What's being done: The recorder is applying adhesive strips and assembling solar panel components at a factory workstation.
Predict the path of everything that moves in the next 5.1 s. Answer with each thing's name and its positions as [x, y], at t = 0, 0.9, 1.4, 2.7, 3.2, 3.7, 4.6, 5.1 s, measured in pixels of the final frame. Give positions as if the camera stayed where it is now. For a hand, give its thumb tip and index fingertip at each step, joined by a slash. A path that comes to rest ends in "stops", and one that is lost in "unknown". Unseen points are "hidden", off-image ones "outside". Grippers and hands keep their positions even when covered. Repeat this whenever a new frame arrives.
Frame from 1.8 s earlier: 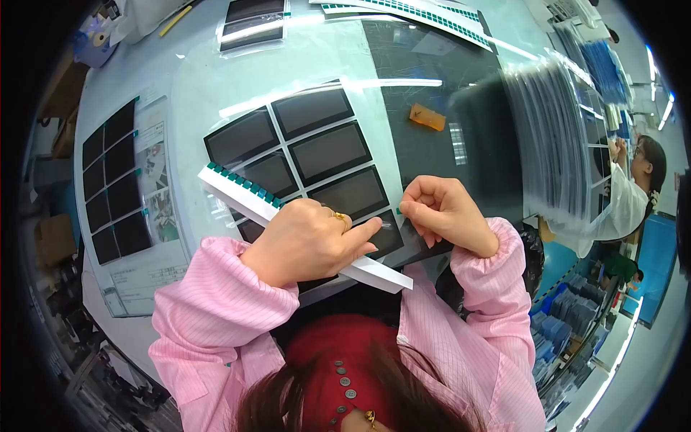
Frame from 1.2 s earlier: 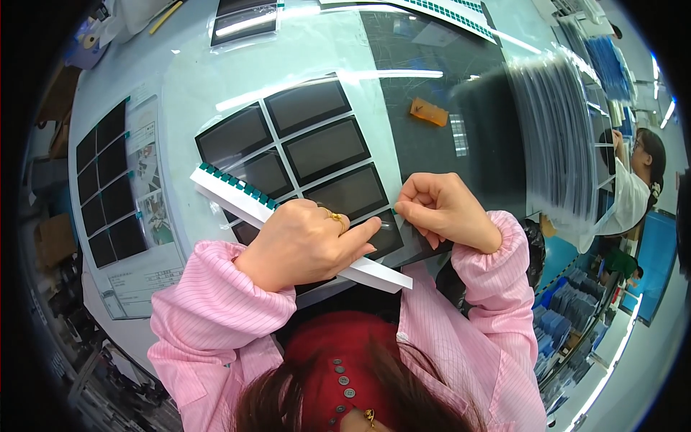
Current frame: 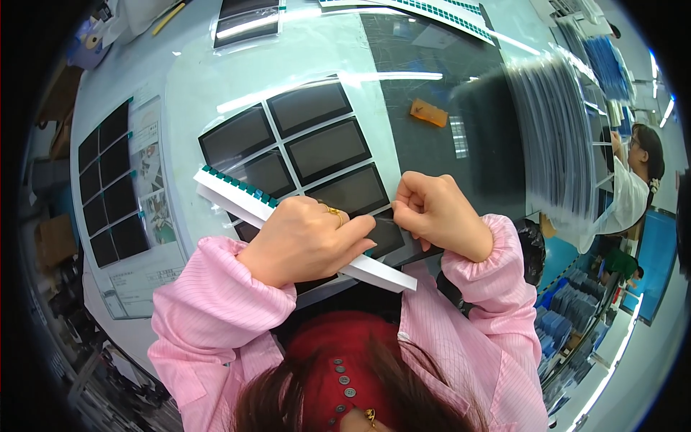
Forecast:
white backing strip with green tabs: [302, 232] [296, 232] [263, 293] [253, 283] [256, 279] stops
left hand: [363, 243]/[371, 220] [358, 246]/[363, 221] [309, 283]/[308, 236] [300, 263]/[306, 246] [304, 268]/[308, 253] [306, 268]/[313, 248] [310, 273]/[309, 260] [307, 260]/[315, 239]
right hand: [396, 208]/[404, 214] [386, 206]/[410, 186] [381, 197]/[405, 180] [340, 278]/[342, 276] [338, 233]/[347, 243] [339, 232]/[348, 242] [333, 232]/[344, 234] [333, 256]/[346, 223]

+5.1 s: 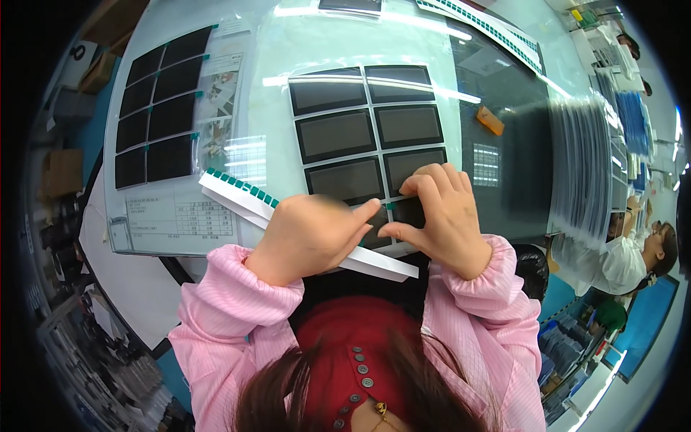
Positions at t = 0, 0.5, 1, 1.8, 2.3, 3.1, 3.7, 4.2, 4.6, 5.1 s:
white backing strip with green tabs: [304, 234] [300, 229] [340, 209] [360, 174] [360, 162] [357, 175] stops
left hand: [359, 223]/[375, 203] [335, 208]/[364, 191] [384, 191]/[414, 180] [413, 171]/[424, 161] [407, 155]/[428, 142] [409, 172]/[420, 161] [412, 173]/[426, 159] [405, 172]/[429, 153] [412, 171]/[426, 155] [409, 175]/[422, 161]
right hand: [385, 225]/[408, 194] [362, 208]/[387, 185] [453, 163]/[463, 146] [443, 160]/[449, 153] [431, 173]/[436, 170] [448, 150]/[446, 161] [447, 151]/[443, 162] [446, 150]/[446, 161] stops

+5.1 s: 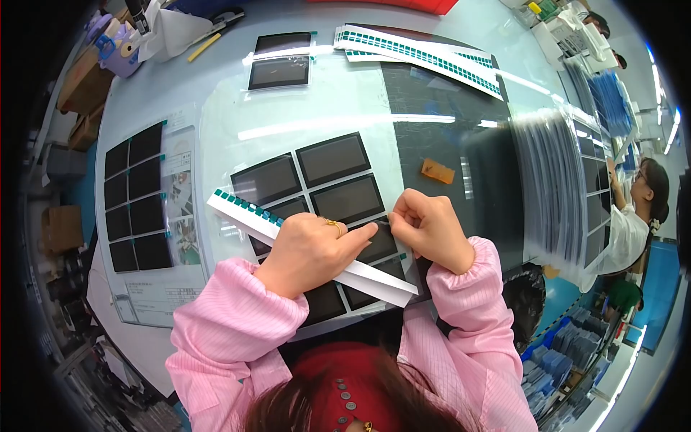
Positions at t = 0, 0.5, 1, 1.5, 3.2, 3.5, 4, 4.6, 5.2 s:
white backing strip with green tabs: [309, 252] [308, 252] [255, 259] [255, 267] [255, 260] stops
left hand: [360, 244]/[369, 229] [360, 241]/[375, 217] [304, 245]/[309, 223] [310, 268]/[317, 244] [297, 258]/[306, 251] [297, 256]/[310, 250] [301, 257]/[311, 245] [298, 261]/[301, 255] [304, 253]/[317, 240]
right hand: [392, 215]/[400, 220] [388, 220]/[409, 201] [373, 209]/[402, 191] [381, 215]/[386, 211] [333, 231]/[340, 238] [333, 230]/[341, 238] [333, 230]/[341, 238] [329, 234]/[340, 237] [328, 245]/[344, 224]

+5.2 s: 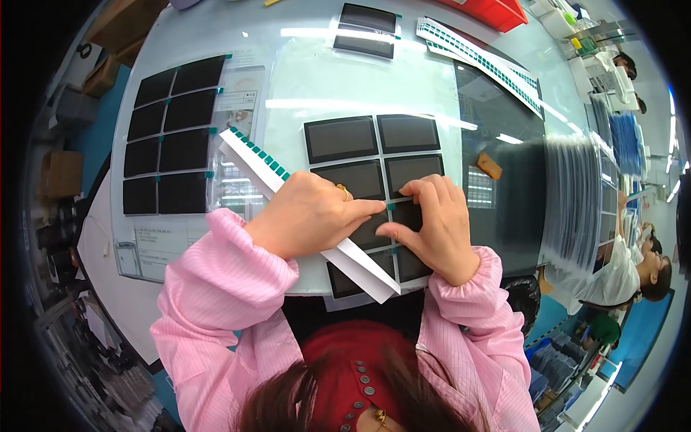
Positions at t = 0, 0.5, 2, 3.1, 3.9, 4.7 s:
white backing strip with green tabs: [306, 216] [306, 207] [369, 200] [373, 190] [363, 192] [362, 193]
small green adhesive tab: hidden hidden hidden [417, 197] [445, 157] [445, 155]
left hand: [362, 219]/[379, 207] [343, 192]/[385, 161] [415, 181]/[427, 151] [409, 162]/[431, 137] [409, 178]/[423, 165] [408, 178]/[421, 166]
right hand: [385, 215]/[408, 196] [370, 203]/[402, 186] [446, 171]/[448, 153] [415, 212]/[421, 210] [442, 159]/[441, 171] [442, 160]/[442, 169]

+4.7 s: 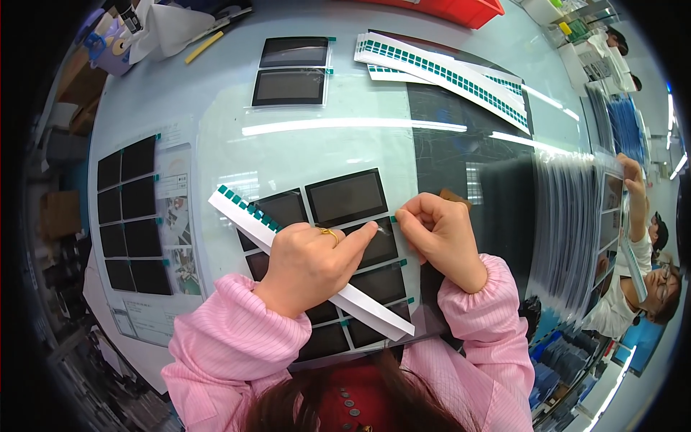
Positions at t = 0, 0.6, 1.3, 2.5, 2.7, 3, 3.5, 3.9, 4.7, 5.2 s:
white backing strip with green tabs: [306, 267] [306, 266] [308, 270] [251, 287] [248, 287] [245, 284] [244, 282] [260, 277] [261, 289] [260, 289]
small green adhesive tab: hidden hidden hidden hidden hidden hidden hidden [289, 283] [322, 240] [321, 239]
left hand: [358, 241]/[370, 228] [347, 246]/[378, 219] [350, 245]/[370, 230] [299, 259]/[305, 228] [298, 269]/[305, 251] [292, 256]/[291, 247] [286, 246]/[286, 231] [285, 235]/[281, 230] [298, 260]/[299, 250] [299, 262]/[299, 249]
right hand: [398, 213]/[400, 223] [396, 211]/[404, 222] [394, 213]/[403, 219] [372, 197]/[378, 194] [331, 223]/[334, 215] [326, 241]/[328, 236] [301, 304]/[315, 297] [303, 286]/[309, 282] [330, 228]/[337, 241] unknown

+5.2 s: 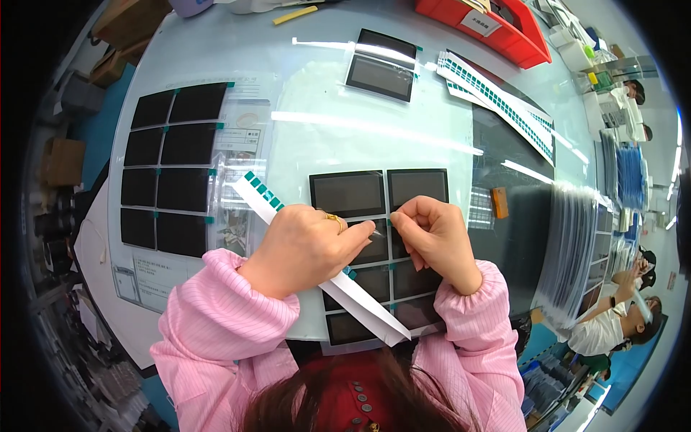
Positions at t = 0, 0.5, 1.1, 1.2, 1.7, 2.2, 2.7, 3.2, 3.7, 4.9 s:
white backing strip with green tabs: [313, 265] [314, 268] [310, 265] [310, 267] [313, 269] [311, 245] [332, 229] [371, 270] [393, 270] [400, 254]
clear sheet of eight dark panels: [390, 260] [390, 260] [390, 260] [390, 260] [390, 260] [390, 260] [386, 259] [396, 301] stops
left hand: [359, 242]/[363, 229] [359, 243]/[373, 223] [356, 240]/[356, 227] [356, 243]/[359, 235] [360, 238]/[372, 220] [333, 192]/[349, 153] [333, 166]/[330, 163] [394, 223]/[393, 201] [421, 234]/[438, 216] [425, 220]/[449, 207]

